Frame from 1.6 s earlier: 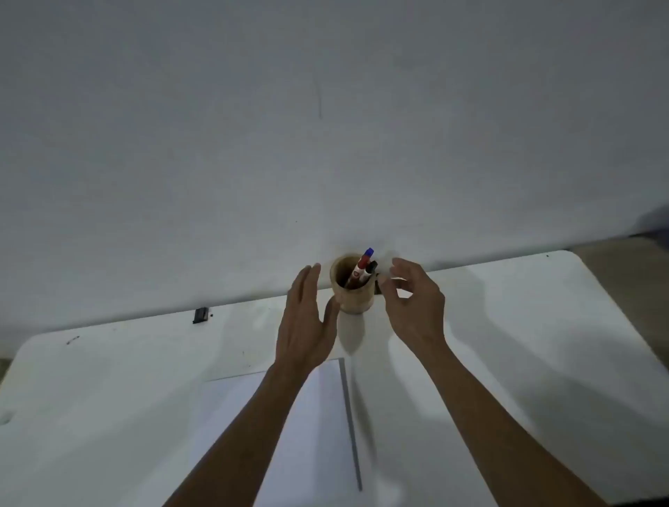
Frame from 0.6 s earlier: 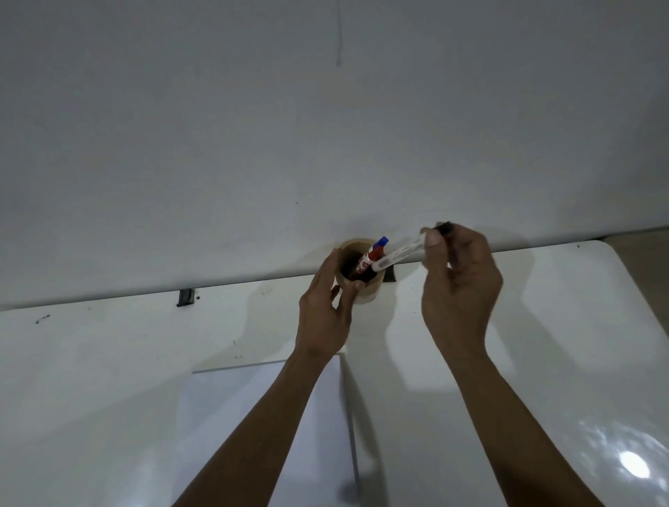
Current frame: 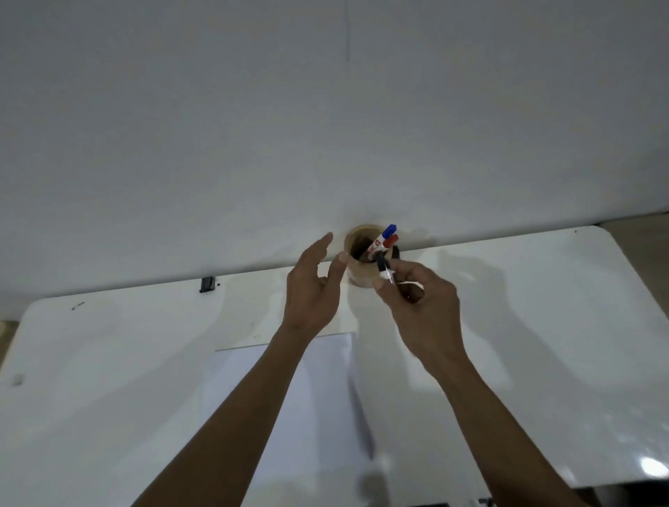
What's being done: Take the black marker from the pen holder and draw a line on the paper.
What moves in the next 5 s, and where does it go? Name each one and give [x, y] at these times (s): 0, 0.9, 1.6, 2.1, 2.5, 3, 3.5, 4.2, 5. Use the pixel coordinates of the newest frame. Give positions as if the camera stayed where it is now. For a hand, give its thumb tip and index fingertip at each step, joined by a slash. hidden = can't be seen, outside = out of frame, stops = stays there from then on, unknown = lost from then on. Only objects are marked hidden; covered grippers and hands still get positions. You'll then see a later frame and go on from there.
black marker with white barrel: [390, 276] [190, 448] [230, 368] [236, 359] [233, 356] [234, 358] [233, 355] [234, 358] [226, 344]
black marker cap: [382, 262] [154, 466] [156, 351] [160, 346] stops
left hand: [342, 253]/[330, 233] [167, 464]/[174, 461] [156, 353]/[157, 352] [155, 352]/[134, 336] [209, 418]/[202, 377] [214, 417]/[204, 376] [214, 417]/[205, 375] [213, 417]/[203, 376] [159, 351]/[151, 330]
right hand: [376, 279]/[383, 265] [185, 445]/[196, 434] [233, 358]/[232, 360] [228, 362]/[240, 353] [219, 365]/[222, 356] [215, 358]/[226, 360] [215, 356]/[225, 358] [215, 360]/[225, 362] [217, 348]/[229, 335]

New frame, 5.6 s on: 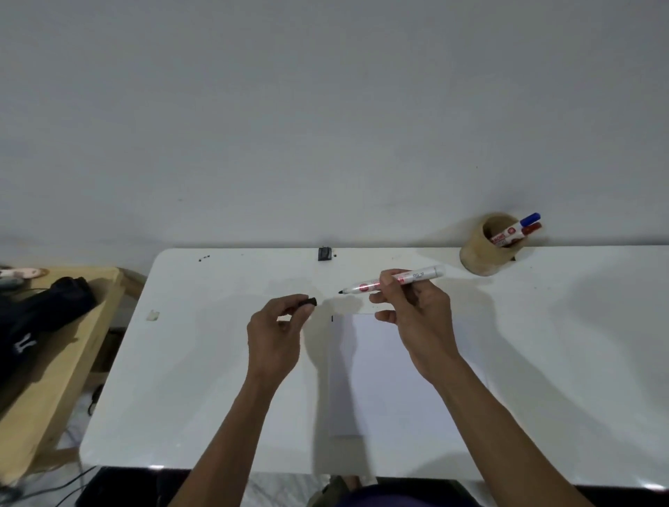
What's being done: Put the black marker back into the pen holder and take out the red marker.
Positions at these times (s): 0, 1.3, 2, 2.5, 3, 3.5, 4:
black marker with white barrel: [391, 281] [442, 304] [553, 229] [532, 202] [505, 221] stops
red marker with white barrel: [517, 236] [517, 236] [517, 236] [517, 236] [517, 236] [512, 232] [586, 199]
black marker cap: [308, 302] [393, 304] [578, 198] [561, 182] [525, 209] [523, 214] [523, 214]
left hand: [309, 306]/[310, 301] [390, 306]/[398, 302] [513, 238]/[491, 217] [522, 240]/[527, 206] [515, 238]/[508, 201] [518, 237]/[495, 209] [516, 239]/[504, 205]
right hand: [388, 276]/[383, 278] [465, 303]/[476, 297] [561, 223]/[597, 178] [553, 186]/[569, 174] [525, 201]/[524, 207] [526, 221]/[528, 224] [636, 179]/[629, 185]

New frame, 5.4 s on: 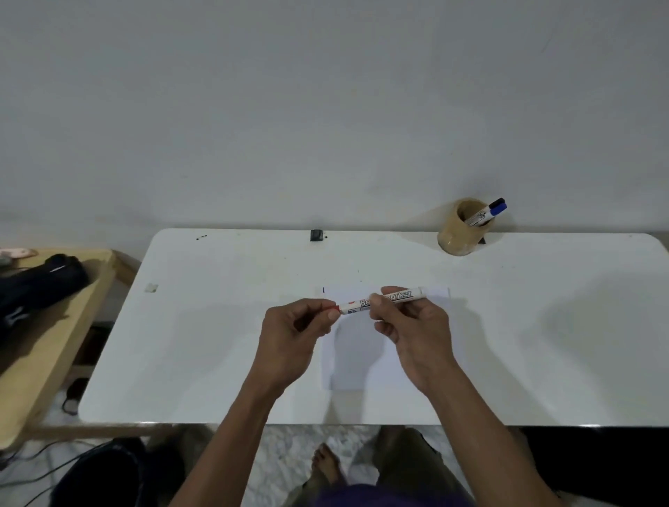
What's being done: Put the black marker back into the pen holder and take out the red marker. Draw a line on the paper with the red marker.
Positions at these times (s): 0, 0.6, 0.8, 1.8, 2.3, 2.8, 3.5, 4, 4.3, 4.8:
red marker with white barrel: [377, 302] [399, 260] [393, 257] [372, 281] [358, 289] [357, 288] [357, 291] [366, 274] [379, 260] [388, 256]
red marker cap: [334, 310] [300, 280] [287, 271] [297, 267] stops
left hand: [333, 314]/[337, 311] [302, 280]/[298, 281] [294, 271]/[294, 270] [329, 325]/[323, 305] [329, 328]/[318, 305] [330, 326]/[319, 303] [329, 326]/[318, 303] [331, 325]/[321, 304] [302, 281]/[292, 265] [296, 270]/[296, 272]
right hand: [375, 301]/[381, 293] [384, 258]/[382, 260] [378, 254]/[377, 259] [351, 289]/[357, 283] [336, 289]/[347, 293] [336, 288]/[347, 292] [336, 293]/[348, 295] [343, 279]/[356, 274] [356, 266]/[363, 256] [371, 258]/[377, 252]

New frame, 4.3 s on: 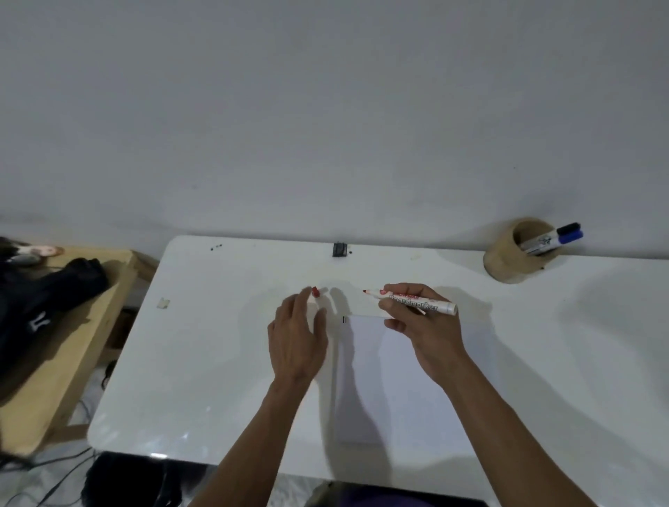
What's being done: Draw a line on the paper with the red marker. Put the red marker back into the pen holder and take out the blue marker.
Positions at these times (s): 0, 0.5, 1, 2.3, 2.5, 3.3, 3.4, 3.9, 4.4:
red marker with white barrel: [411, 301] [421, 296] [415, 320] [517, 321] [568, 292] [563, 221] [555, 224] [546, 238] [546, 238]
red marker cap: [316, 292] [313, 294] [338, 324] [497, 296] [575, 262] [596, 203] [584, 208] [568, 228] [568, 228]
left hand: [320, 311]/[310, 290] [314, 295]/[315, 296] [333, 331]/[338, 322] [501, 294]/[508, 296] [552, 274]/[543, 257] [562, 256]/[572, 208] [558, 255]/[552, 211] [552, 258]/[525, 220] [555, 256]/[544, 216]
right hand: [383, 305]/[391, 295] [401, 297]/[409, 290] [408, 315]/[403, 320] [520, 340]/[534, 327] [565, 306]/[591, 251] [590, 202]/[604, 197] [582, 205]/[590, 205] [599, 214]/[598, 215] [573, 234]/[575, 236]

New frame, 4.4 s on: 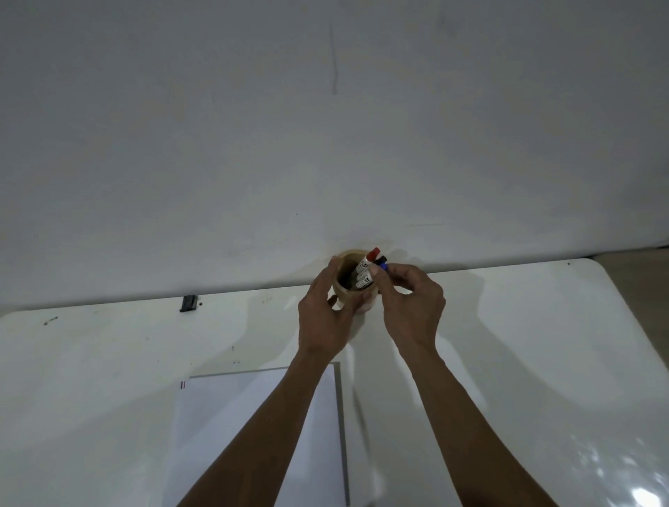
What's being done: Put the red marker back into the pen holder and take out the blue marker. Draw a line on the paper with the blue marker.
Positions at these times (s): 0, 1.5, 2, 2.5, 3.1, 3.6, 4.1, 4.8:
blue marker with white barrel: [370, 276] [176, 479] [213, 422] [235, 370] [221, 384] stops
blue marker cap: [383, 268] [104, 504] [119, 454] [146, 361] stops
left hand: [365, 292]/[346, 254] [113, 502]/[120, 496] [111, 454]/[116, 465] [144, 367]/[149, 359] [172, 438]/[170, 405] [185, 441]/[178, 406] stops
right hand: [376, 268]/[383, 268] [167, 499]/[191, 466] [192, 424]/[185, 427] [213, 371]/[211, 372] [185, 388]/[190, 386] [191, 387]/[202, 390] [189, 385]/[201, 386] [191, 389]/[203, 392]

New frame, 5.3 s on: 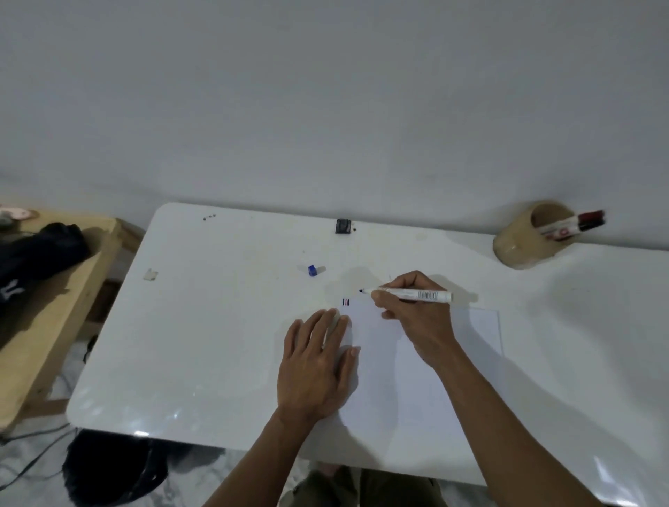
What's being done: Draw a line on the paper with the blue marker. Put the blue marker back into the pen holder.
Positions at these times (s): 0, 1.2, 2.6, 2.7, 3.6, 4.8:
blue marker with white barrel: [407, 295] [446, 281] [486, 344] [516, 321] [623, 189] [592, 216]
blue marker cap: [311, 271] [329, 281] [440, 304] [493, 275] [654, 172] [607, 208]
left hand: [352, 348]/[342, 318] [330, 287]/[336, 283] [442, 311]/[453, 296] [498, 286]/[515, 272] [581, 238]/[602, 186] [575, 235]/[539, 195]
right hand: [374, 295]/[390, 291] [443, 273]/[436, 274] [509, 375]/[527, 371] [514, 354]/[532, 344] [621, 189]/outside [633, 199]/[630, 187]

